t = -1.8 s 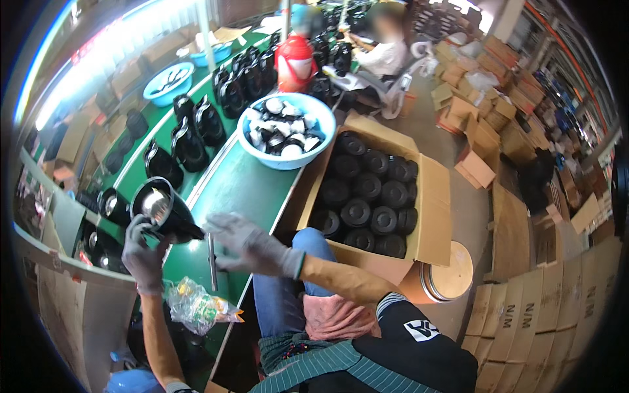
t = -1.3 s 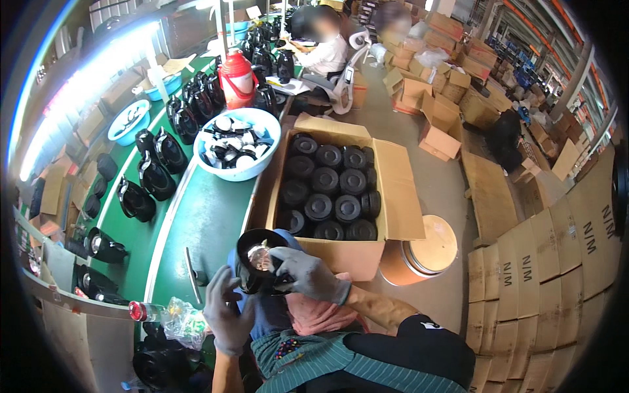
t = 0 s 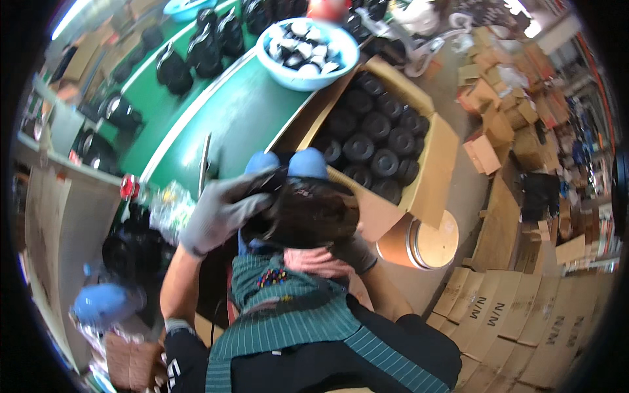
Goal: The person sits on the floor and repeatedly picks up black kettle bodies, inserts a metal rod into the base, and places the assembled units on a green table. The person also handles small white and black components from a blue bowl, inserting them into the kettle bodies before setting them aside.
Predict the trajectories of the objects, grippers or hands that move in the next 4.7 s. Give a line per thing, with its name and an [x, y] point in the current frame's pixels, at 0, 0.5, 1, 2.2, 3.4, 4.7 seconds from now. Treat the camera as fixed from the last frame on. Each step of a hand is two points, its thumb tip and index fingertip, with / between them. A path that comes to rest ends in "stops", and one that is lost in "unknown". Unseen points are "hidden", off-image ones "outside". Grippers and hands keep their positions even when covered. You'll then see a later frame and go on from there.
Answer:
black kettle body: [298, 211] [308, 216] [321, 204] [261, 196] [258, 204] [268, 204]
round black base cap: hidden hidden hidden [345, 124] [301, 191] [323, 198]
left hand: [267, 200]/[269, 174] [288, 192]/[293, 171] [289, 192]/[296, 165] [254, 216]/[254, 198] [213, 205]/[224, 193] [230, 198]/[232, 179]
right hand: [325, 243]/[322, 229] [320, 235]/[311, 212] [326, 224]/[329, 197] [337, 152]/[359, 134] [315, 220]/[317, 165] [316, 186]/[301, 166]

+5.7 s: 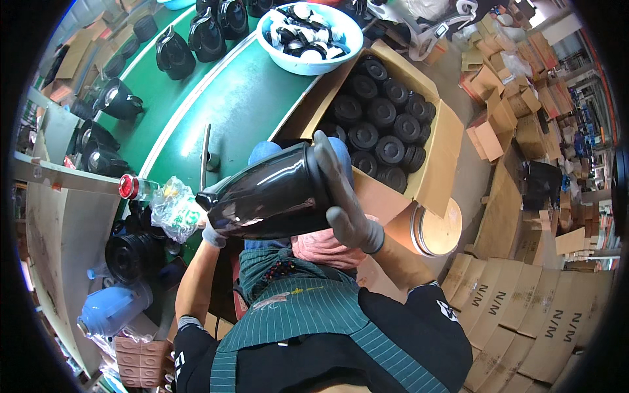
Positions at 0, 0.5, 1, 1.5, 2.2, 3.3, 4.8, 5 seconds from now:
black kettle body: [267, 195] [299, 192] [291, 217] [295, 227] stops
metal T-handle wrench: [207, 158] [207, 158] [206, 155] [295, 188] [288, 206] [299, 180] [276, 202] [275, 209]
round black base cap: [320, 180] [321, 138] [287, 185] [297, 195] [297, 195] [297, 195] hidden hidden
left hand: [234, 198]/[242, 182] [271, 228]/[269, 203] [217, 162]/[206, 148] [292, 205]/[295, 168] [268, 160]/[284, 154] [314, 159]/[322, 159] [296, 221]/[273, 200] [284, 225]/[267, 196]
right hand: [330, 218]/[321, 146] [320, 169]/[306, 145] [301, 210]/[295, 167] [325, 144]/[305, 140] [328, 224]/[334, 235] [260, 250]/[264, 251] [272, 198]/[262, 182] [271, 196]/[270, 190]

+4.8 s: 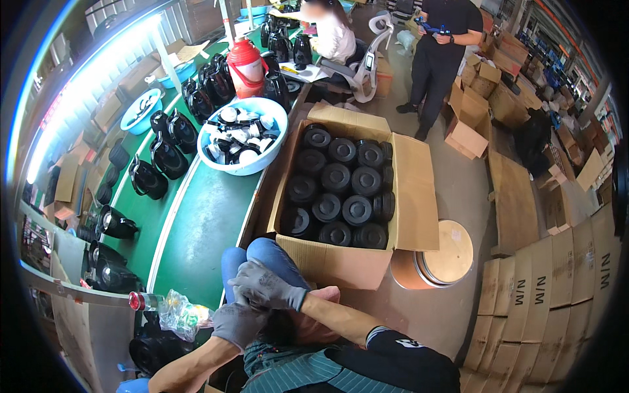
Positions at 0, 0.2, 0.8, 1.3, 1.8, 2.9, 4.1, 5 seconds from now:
black kettle body: [272, 319] [272, 319] [272, 319] [263, 320] [259, 316] [255, 314] [150, 214] [148, 176]
metal T-handle wrench: [248, 300] [249, 306] [245, 308] [183, 255] [186, 263] [184, 270] stops
left hand: [268, 312]/[246, 298] [261, 317]/[240, 296] [255, 323]/[252, 306] [190, 265]/[184, 255] [194, 271]/[177, 264] [268, 337]/[257, 313] [160, 227]/[146, 219] [141, 185]/[130, 179]
right hand: [243, 297]/[231, 286] [241, 296]/[241, 291] [242, 298]/[257, 295] [268, 312]/[271, 279] [273, 185]/[293, 159] [268, 324]/[249, 292] [241, 254]/[231, 264] [249, 262]/[241, 268]

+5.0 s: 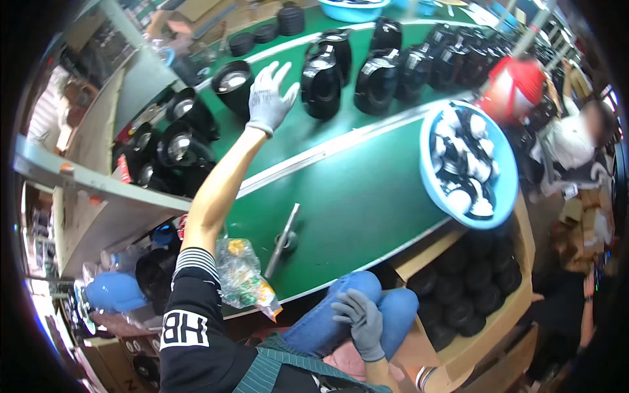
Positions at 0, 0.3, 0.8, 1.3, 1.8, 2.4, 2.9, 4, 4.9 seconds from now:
black kettle body: [234, 86] [229, 101] [290, 179] [372, 315] [333, 310] [260, 275] [313, 315] [330, 320] [328, 298]
black and white stopper lid: hidden hidden hidden hidden hidden hidden [482, 182] [373, 48] [373, 48]
left hand: [296, 89]/[283, 69] [224, 110]/[226, 95] [261, 233]/[279, 223] [283, 327]/[278, 307] [316, 314]/[326, 294] [271, 271]/[279, 270] [304, 292]/[319, 294] [317, 299]/[333, 297] [315, 288]/[333, 284]
right hand: [364, 301]/[346, 291] [363, 300]/[346, 289] [321, 306]/[341, 275] [374, 371]/[396, 375] [358, 384]/[376, 383] [467, 201]/[489, 187] [475, 196]/[487, 177] [412, 82]/[400, 52] [405, 159]/[414, 133]

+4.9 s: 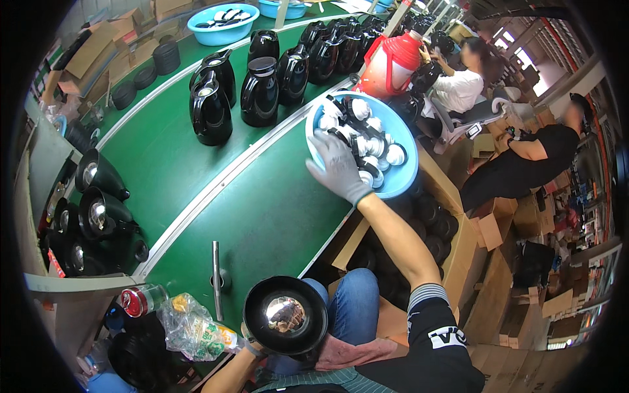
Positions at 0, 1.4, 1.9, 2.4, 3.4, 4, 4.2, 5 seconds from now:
black kettle body: [285, 315] [244, 290] [255, 288] [311, 328] [326, 359] [339, 351] [328, 354] [326, 339]
round black base cap: hidden hidden [387, 261] [411, 363] [384, 348] [396, 358] [389, 366] [389, 344]
left hand: [269, 310]/[283, 300] [253, 290]/[274, 286] [265, 292]/[284, 285] [277, 321]/[300, 312] [283, 350]/[271, 325] [293, 328]/[293, 314] [273, 317]/[287, 316] [260, 317]/[275, 298]
right hand: [309, 163]/[312, 137] [369, 269]/[392, 249] [372, 270]/[396, 249] [391, 392]/[428, 341] [383, 363]/[385, 320] [394, 364]/[399, 328] [380, 374]/[394, 339] [402, 353]/[391, 312]

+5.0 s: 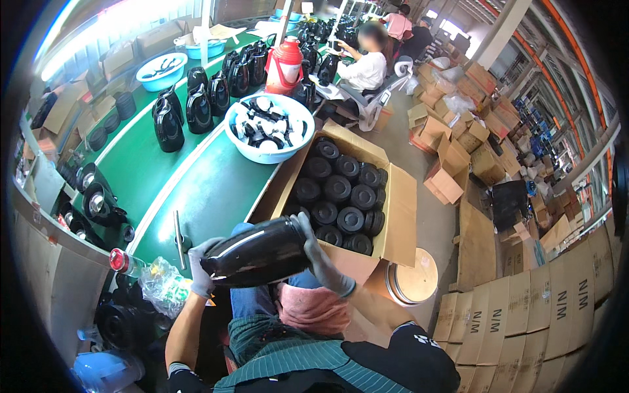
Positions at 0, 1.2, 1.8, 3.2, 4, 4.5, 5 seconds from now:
black kettle body: [255, 253] [254, 263] [254, 270] [288, 274] [279, 288] stops
metal T-handle wrench: [181, 240] [181, 240] [181, 240] [181, 240] [273, 264] [277, 279] [275, 283]
round black base cap: [302, 241] [300, 251] [308, 253] [298, 247] [278, 278] stops
left hand: [207, 249]/[220, 240] [216, 260]/[216, 242] [217, 280]/[215, 264] [259, 314]/[263, 285] [267, 271]/[271, 243] [293, 291]/[266, 252] [274, 233]/[291, 240]
right hand: [310, 240]/[297, 217] [305, 224]/[280, 240] [315, 279]/[301, 220] [299, 257]/[287, 234] [298, 226]/[284, 225] [286, 239]/[270, 239] [306, 347]/[316, 329]

